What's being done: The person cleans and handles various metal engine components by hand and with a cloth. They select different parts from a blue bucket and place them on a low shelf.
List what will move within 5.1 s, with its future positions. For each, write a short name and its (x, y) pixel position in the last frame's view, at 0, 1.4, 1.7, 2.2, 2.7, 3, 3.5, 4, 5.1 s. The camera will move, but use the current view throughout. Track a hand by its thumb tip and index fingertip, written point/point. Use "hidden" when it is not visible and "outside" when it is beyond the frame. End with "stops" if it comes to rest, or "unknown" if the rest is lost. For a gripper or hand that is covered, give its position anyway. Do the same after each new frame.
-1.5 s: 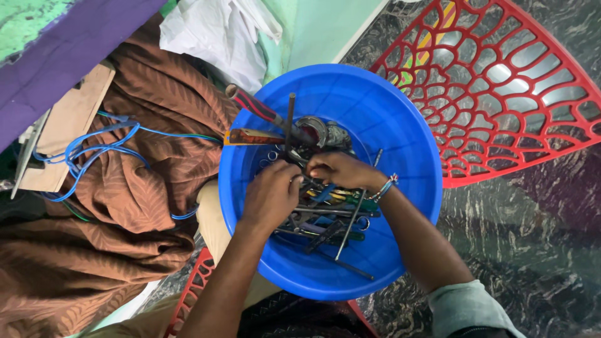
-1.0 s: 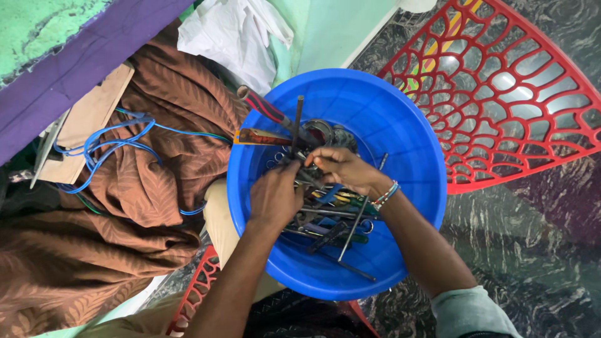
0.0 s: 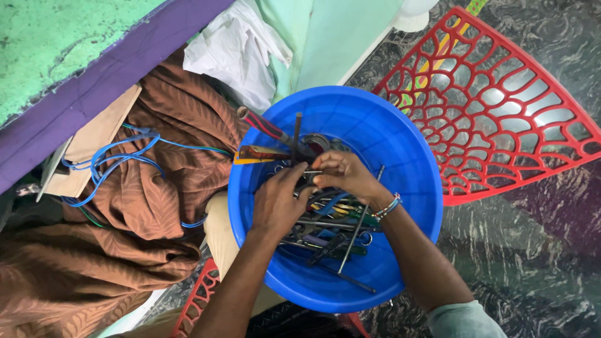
black cutting disc: hidden (360, 154) (342, 139) (326, 147) stops
small black part with metal bolt: (311, 173) (305, 173) (305, 172) (308, 176) (307, 175) (307, 177) (298, 169) (300, 175) (294, 180)
left hand: (311, 189)/(304, 162) (308, 185)/(299, 165) (307, 185)/(298, 165) (310, 188)/(300, 167) (308, 187)/(300, 166) (309, 188)/(301, 167) (306, 181)/(295, 163) (305, 187)/(297, 169) (302, 186)/(293, 172)
right hand: (316, 181)/(313, 168) (369, 144)/(370, 139) (355, 133)/(356, 130) (339, 181)/(339, 179) (330, 184)/(343, 179) (331, 182)/(331, 176) (337, 190)/(331, 185) (334, 187)/(339, 179) (326, 166)/(332, 157)

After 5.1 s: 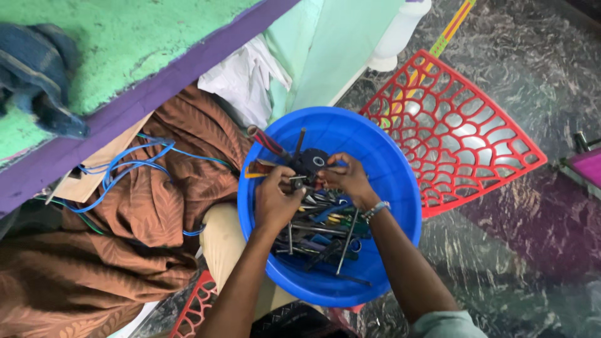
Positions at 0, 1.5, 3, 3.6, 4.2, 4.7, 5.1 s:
blue checked cloth: (36, 75) (36, 75) (32, 81) outside (16, 64) (17, 72) outside
small black part with metal bolt: (296, 182) (172, 209) outside hidden hidden outside outside
small black metal block part: (321, 175) (211, 186) hidden hidden outside outside hidden
left hand: (303, 188)/(295, 174) (210, 197)/(204, 169) outside outside outside outside outside
right hand: (323, 173)/(328, 165) (256, 183)/(256, 172) outside outside outside outside outside

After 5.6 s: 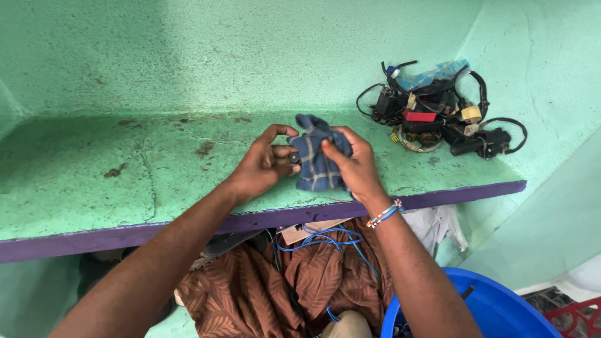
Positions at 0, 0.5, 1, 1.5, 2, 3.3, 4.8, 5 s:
blue checked cloth: (317, 155) (325, 155) (327, 159) (322, 160) (323, 166) (323, 165) (317, 171) (319, 166)
small black part with metal bolt: (294, 158) (282, 154) (293, 158) (291, 149) (297, 152) (303, 160) (293, 154) (292, 152)
left hand: (295, 168)/(298, 137) (284, 161)/(284, 133) (287, 167)/(289, 143) (291, 161)/(297, 143) (290, 154)/(302, 145) (297, 156)/(305, 161) (292, 163)/(294, 147) (290, 161)/(291, 146)
right hand: (322, 145)/(322, 136) (333, 142)/(352, 129) (322, 151)/(326, 139) (326, 149)/(326, 146) (313, 157)/(318, 133) (313, 162)/(319, 152) (313, 158)/(303, 145) (322, 153)/(316, 143)

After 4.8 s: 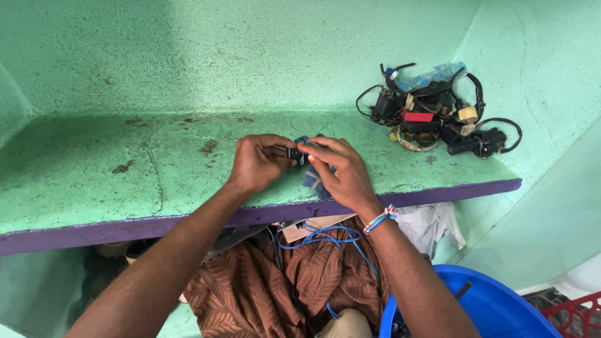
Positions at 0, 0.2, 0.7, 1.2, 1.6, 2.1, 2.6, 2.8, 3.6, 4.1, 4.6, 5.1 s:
blue checked cloth: (316, 169) (318, 165) (324, 168) (351, 151) stops
small black part with metal bolt: (293, 153) (292, 151) (270, 142) (262, 139) (296, 138) (384, 115) hidden hidden hidden hidden hidden hidden
small black metal block part: hidden hidden (291, 159) (291, 159) (365, 147) (418, 147) (396, 128) hidden hidden hidden hidden hidden
left hand: (293, 162)/(294, 146) (290, 160)/(291, 145) (275, 150)/(271, 142) (266, 145)/(261, 133) (300, 144)/(299, 131) (382, 121)/(385, 114) (371, 136)/(376, 126) (373, 136)/(377, 130) (369, 138)/(378, 126) (380, 119)/(386, 117) (447, 141)/(432, 136) (398, 199)/(385, 166)
right hand: (313, 157)/(303, 144) (322, 152)/(316, 142) (312, 148)/(323, 145) (279, 167)/(279, 151) (357, 159)/(362, 138) (415, 151)/(424, 134) (391, 131)/(400, 132) (390, 133)/(392, 131) (389, 133)/(395, 126) (429, 114)/(430, 113) (423, 198)/(423, 184) (443, 220)/(447, 203)

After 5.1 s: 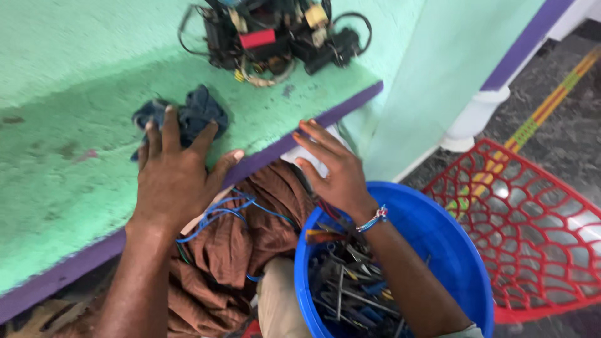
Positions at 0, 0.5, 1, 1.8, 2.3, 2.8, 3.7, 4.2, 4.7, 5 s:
silver metal carburetor: hidden hidden hidden hidden (391, 228) (392, 225) (392, 221) (398, 227) (336, 239) (253, 223)
left hand: (240, 156)/(215, 119) (308, 207)/(308, 203) (363, 238)/(359, 225) (354, 233)/(350, 227) (352, 234)/(344, 226) (355, 241)/(345, 227) (359, 251)/(357, 244) (378, 265)/(364, 221) (352, 279)/(326, 197) (294, 249)/(252, 187)
right hand: (301, 157)/(299, 137) (393, 204)/(388, 205) (400, 207)/(395, 209) (382, 237)/(380, 224) (368, 254)/(365, 245) (384, 238)/(381, 232) (387, 237)/(394, 213) (398, 243)/(406, 212) (340, 254)/(348, 210) (293, 227)/(282, 181)

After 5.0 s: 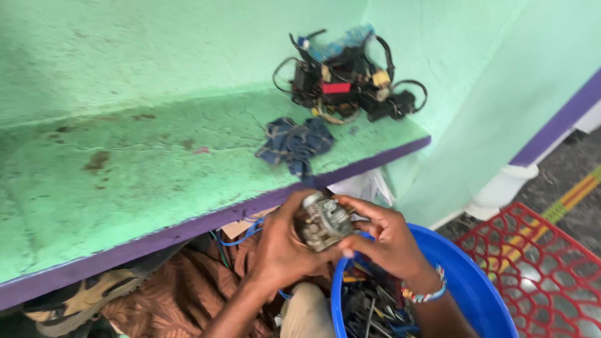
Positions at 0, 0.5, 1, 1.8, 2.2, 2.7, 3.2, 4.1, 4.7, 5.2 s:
blue checked cloth: (296, 143) (283, 140) (221, 137) (235, 140) (240, 144) (262, 129) (265, 129) (275, 134) (279, 127) (253, 136)
silver metal carburetor: (324, 222) (207, 142) (191, 135) (188, 134) (204, 138) (196, 133) (203, 141) (197, 128) (138, 100) (158, 109)
left hand: (347, 253)/(320, 198) (216, 162)/(210, 115) (212, 152)/(199, 119) (211, 150)/(195, 111) (211, 156)/(201, 113) (207, 151)/(191, 104) (211, 154)/(206, 105) (199, 148)/(189, 87) (167, 108)/(126, 90) (141, 91)/(176, 112)
right hand: (347, 236)/(339, 199) (274, 147)/(277, 136) (223, 162)/(212, 144) (229, 159)/(227, 144) (235, 162)/(232, 148) (279, 112)/(276, 121) (266, 116)/(266, 113) (291, 113)/(287, 106) (307, 104)/(297, 105) (260, 110)/(252, 116)

